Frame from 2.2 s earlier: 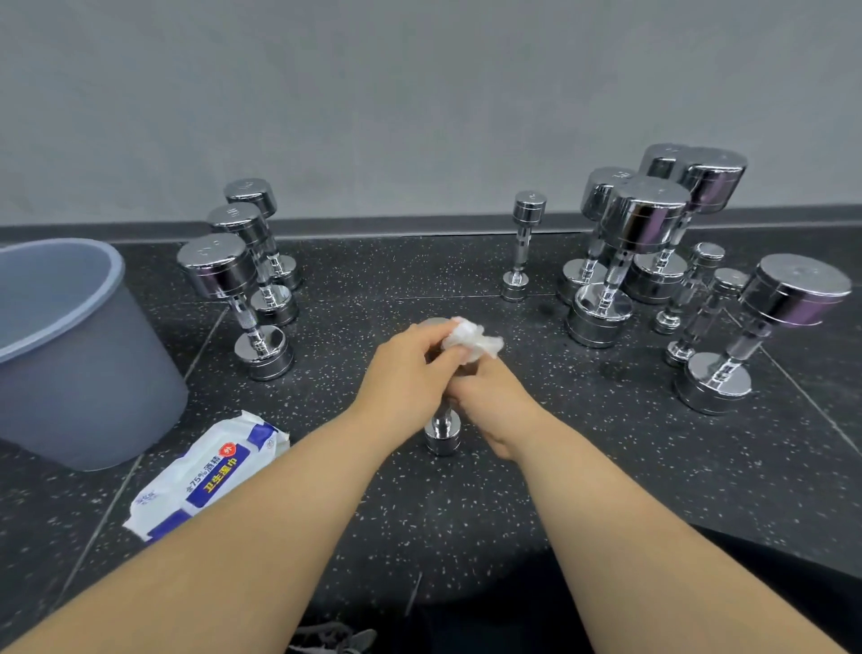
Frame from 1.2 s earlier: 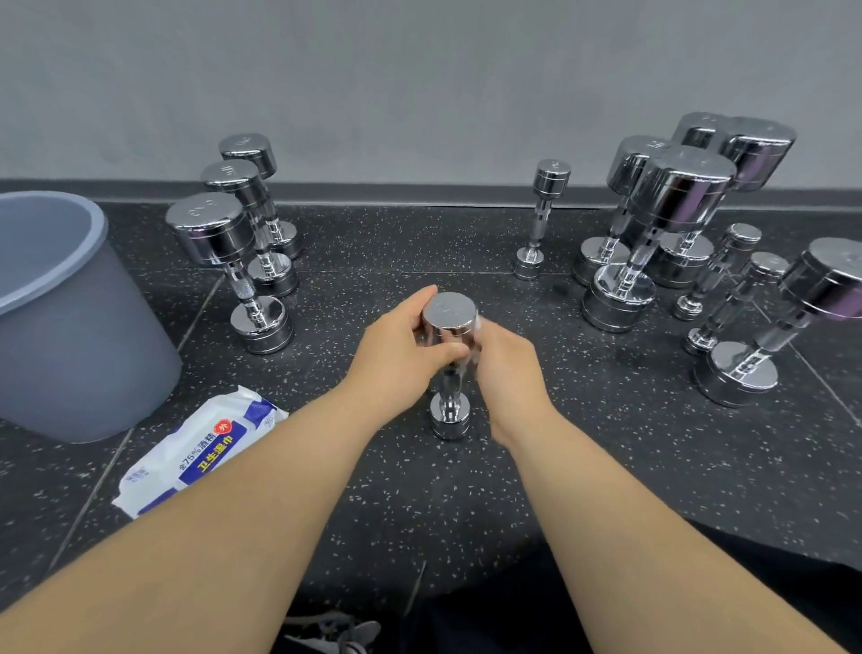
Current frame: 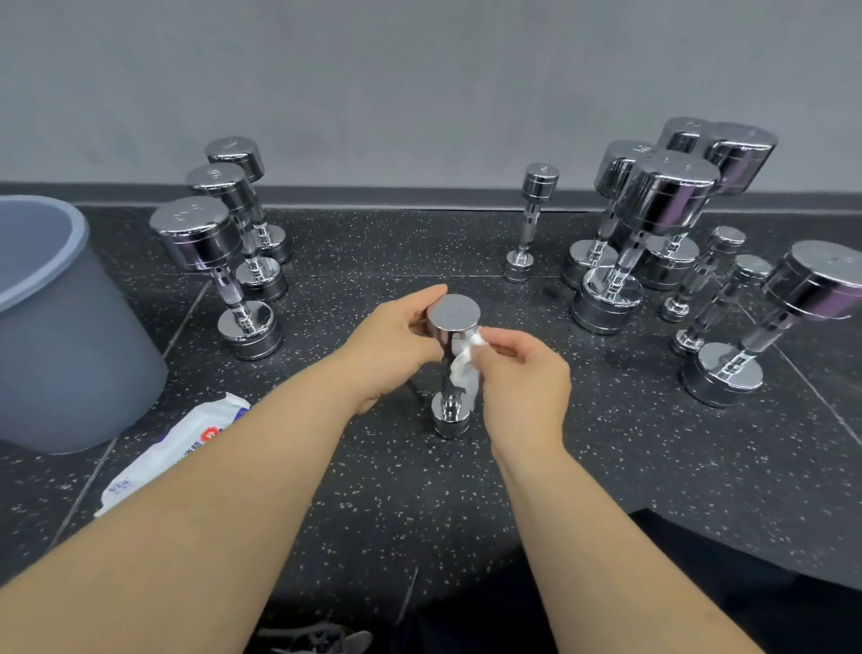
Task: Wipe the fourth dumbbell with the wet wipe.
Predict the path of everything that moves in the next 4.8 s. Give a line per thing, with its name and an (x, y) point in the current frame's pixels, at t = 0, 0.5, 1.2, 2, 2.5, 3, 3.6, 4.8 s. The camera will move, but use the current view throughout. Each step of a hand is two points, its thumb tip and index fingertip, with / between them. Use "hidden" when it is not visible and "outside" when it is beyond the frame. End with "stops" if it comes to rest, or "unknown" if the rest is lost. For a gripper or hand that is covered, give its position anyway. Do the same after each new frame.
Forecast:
small chrome dumbbell: (453, 369) (456, 374) (458, 369) (462, 377) (450, 368) (446, 364) (452, 375) (428, 374)
white wet wipe: (466, 364) (464, 301) (476, 302) (493, 353) (462, 314) (462, 359) hidden (390, 358)
left hand: (436, 361)/(445, 293) (467, 362)/(472, 305) (469, 367)/(472, 313) (474, 397)/(471, 337) (475, 366)/(460, 308) (451, 348)/(444, 292) (471, 363)/(461, 316) (372, 369)/(371, 353)
right hand: (480, 335)/(477, 323) (453, 310)/(451, 295) (460, 309)/(450, 308) (477, 334)/(472, 333) (455, 330)/(438, 321) (470, 350)/(445, 357) (458, 360)/(433, 336) (415, 383)/(387, 342)

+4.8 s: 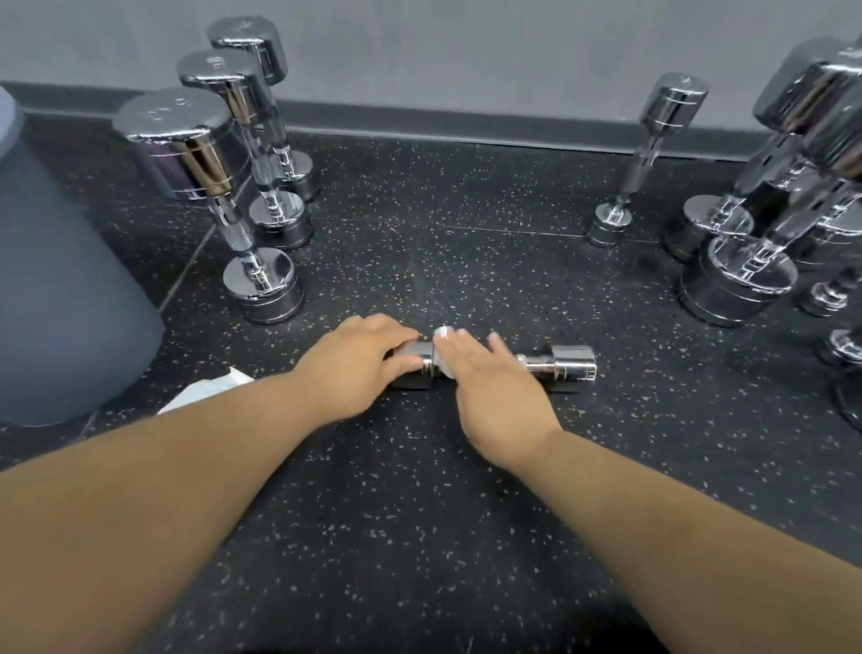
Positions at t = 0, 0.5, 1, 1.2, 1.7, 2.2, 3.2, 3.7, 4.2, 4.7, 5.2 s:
small chrome dumbbell: (493, 365) (486, 321) (487, 300) (483, 302) (483, 308) (480, 299) (485, 299) (484, 299) (469, 294) (507, 321) (475, 316)
white wet wipe: (443, 340) (486, 304) (435, 289) (469, 292) (519, 309) (499, 298) (471, 301) (457, 303) (494, 298) (536, 292) (550, 289)
left hand: (419, 353)/(417, 329) (429, 304)/(432, 279) (423, 281)/(430, 273) (448, 287)/(469, 256) (528, 312)/(523, 313) (507, 306)/(500, 289) (467, 298)/(470, 289) (466, 305)/(461, 300) (525, 301)/(518, 297) (532, 283)/(535, 284) (560, 332)/(543, 301)
right hand: (474, 376)/(441, 318) (487, 335)/(499, 275) (437, 294)/(443, 305) (481, 294)/(474, 291) (549, 271)/(530, 260) (553, 261)/(525, 268) (554, 266)/(527, 279) (549, 265)/(524, 279) (544, 263)/(517, 268) (571, 299)/(559, 326) (574, 316)/(549, 327)

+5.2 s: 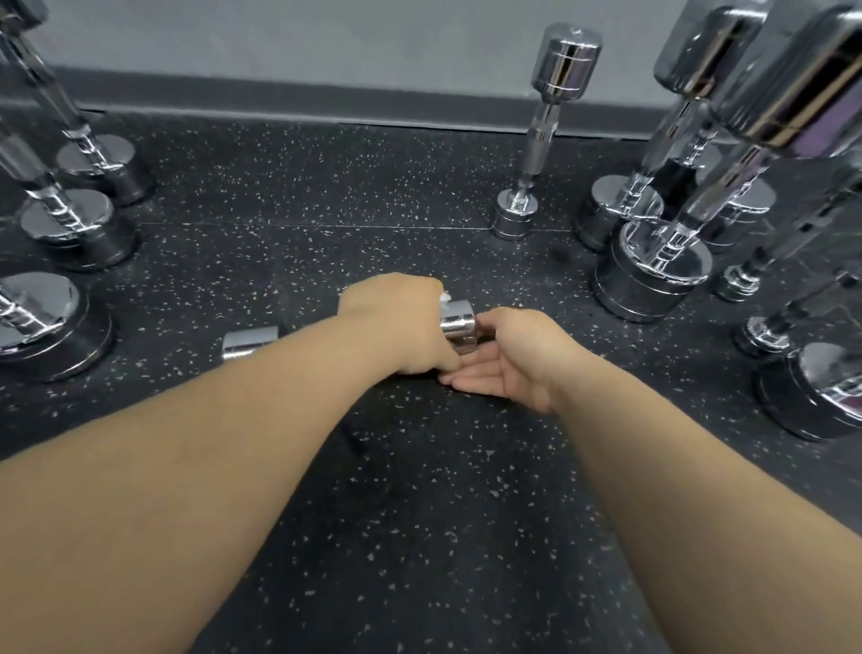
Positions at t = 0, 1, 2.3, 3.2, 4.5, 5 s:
small chrome dumbbell: (353, 340) (405, 443) (410, 424) (394, 417) (400, 407) (398, 408)
white wet wipe: (443, 298) (339, 365) (424, 331) (456, 355) (443, 273) (402, 295)
left hand: (458, 352)/(436, 313) (450, 549)/(489, 432) (414, 294)/(453, 242) (456, 281)/(445, 315) (513, 268)/(465, 169) (426, 252)/(453, 242)
right hand: (476, 328)/(448, 345) (383, 438)/(369, 476) (368, 429)/(345, 388) (320, 405)/(364, 450) (375, 400)/(370, 378) (363, 410)/(364, 336)

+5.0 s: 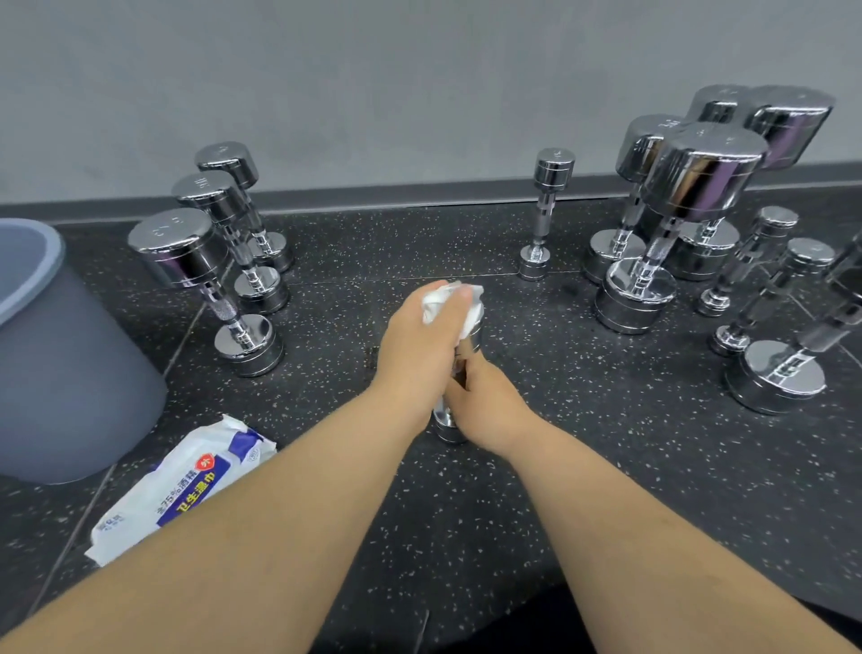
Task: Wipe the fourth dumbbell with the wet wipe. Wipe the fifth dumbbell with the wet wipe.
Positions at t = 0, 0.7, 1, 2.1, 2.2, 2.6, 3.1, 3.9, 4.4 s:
small chrome dumbbell: (454, 373) (459, 379) (450, 383) (302, 292) (303, 289) (315, 286) (309, 288) (332, 207) (330, 205)
white wet wipe: (454, 306) (454, 358) (450, 369) (296, 269) (302, 262) (328, 251) (310, 267) (343, 198) (458, 190)
left hand: (463, 288)/(474, 284) (460, 330)/(469, 338) (419, 307)/(456, 346) (270, 221)/(274, 253) (278, 219)/(270, 239) (303, 209)/(269, 209) (289, 216)/(303, 243) (305, 150)/(327, 175) (437, 156)/(449, 166)
right hand: (436, 373)/(435, 336) (476, 384)/(450, 360) (450, 311)/(442, 342) (290, 233)/(294, 261) (307, 228)/(319, 249) (431, 236)/(435, 251) (283, 214)/(295, 251) (338, 174)/(325, 174) (526, 224)/(520, 231)

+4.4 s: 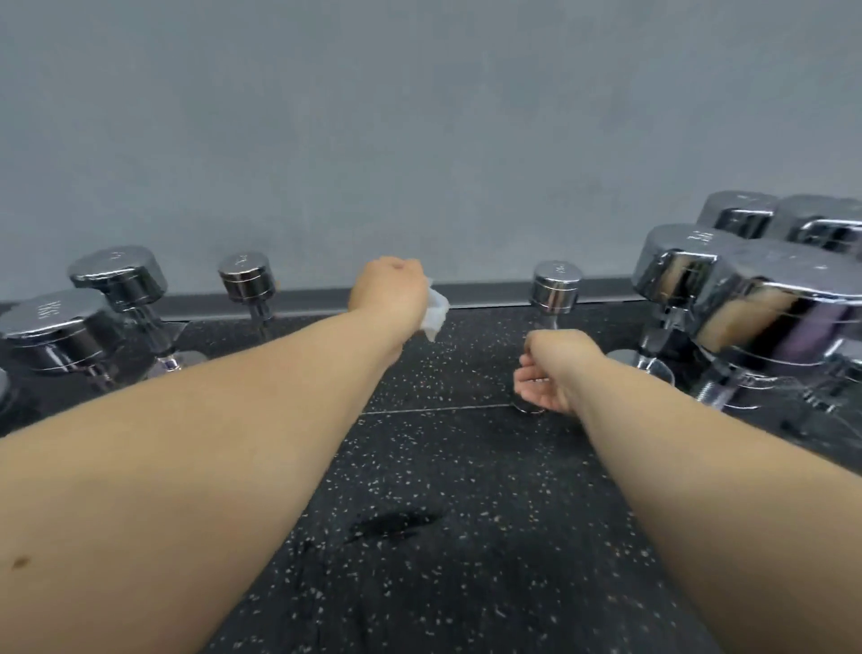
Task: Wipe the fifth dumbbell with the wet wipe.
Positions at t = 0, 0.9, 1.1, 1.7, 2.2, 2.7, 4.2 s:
small chrome dumbbell: (543, 337) (466, 530) outside outside outside outside outside
white wet wipe: (434, 312) (437, 589) outside outside outside outside outside
left hand: (405, 269)/(422, 282) (438, 433)/(467, 487) (424, 641)/outside outside outside outside outside
right hand: (526, 353)/(518, 363) (438, 537)/(449, 505) outside outside outside outside outside

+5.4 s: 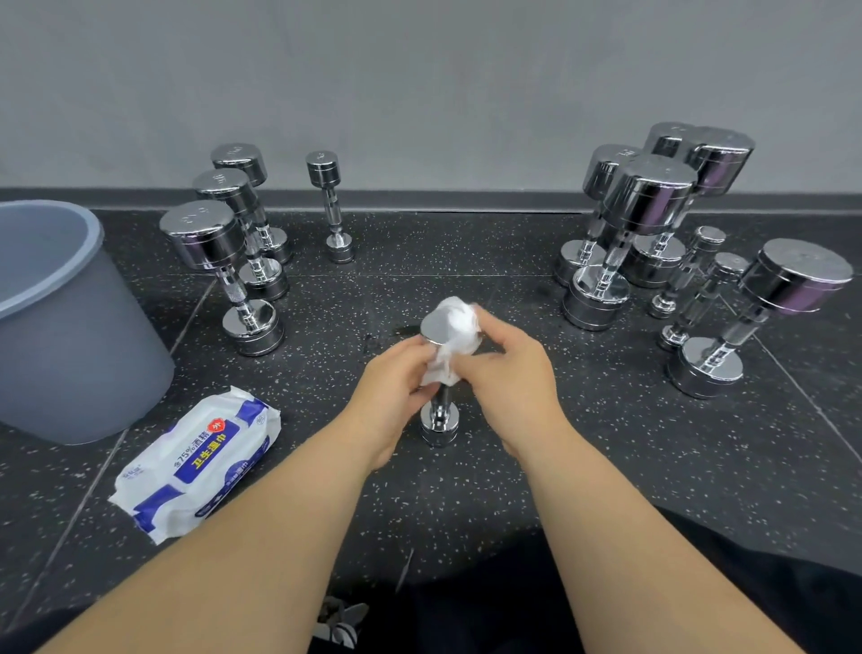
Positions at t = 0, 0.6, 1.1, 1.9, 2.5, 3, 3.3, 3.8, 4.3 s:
small chrome dumbbell: (440, 384) (444, 380) (442, 382) (442, 383) (443, 385) (448, 384) (461, 385) (458, 368) (472, 351)
white wet wipe: (451, 338) (470, 323) (452, 356) (474, 349) (460, 367) (439, 323) (468, 361) (457, 338) (446, 292)
left hand: (435, 357)/(457, 347) (426, 321)/(452, 324) (432, 330)/(446, 328) (441, 387)/(439, 309) (433, 371)/(436, 340) (440, 328)/(441, 339) (466, 376)/(465, 374) (438, 339)/(448, 325) (443, 301)/(450, 296)
right hand: (458, 363)/(449, 314) (478, 341)/(459, 340) (440, 368)/(444, 303) (470, 372)/(461, 337) (486, 360)/(468, 359) (460, 381)/(450, 378) (470, 369)/(456, 365) (431, 363)/(438, 345) (485, 324)/(479, 319)

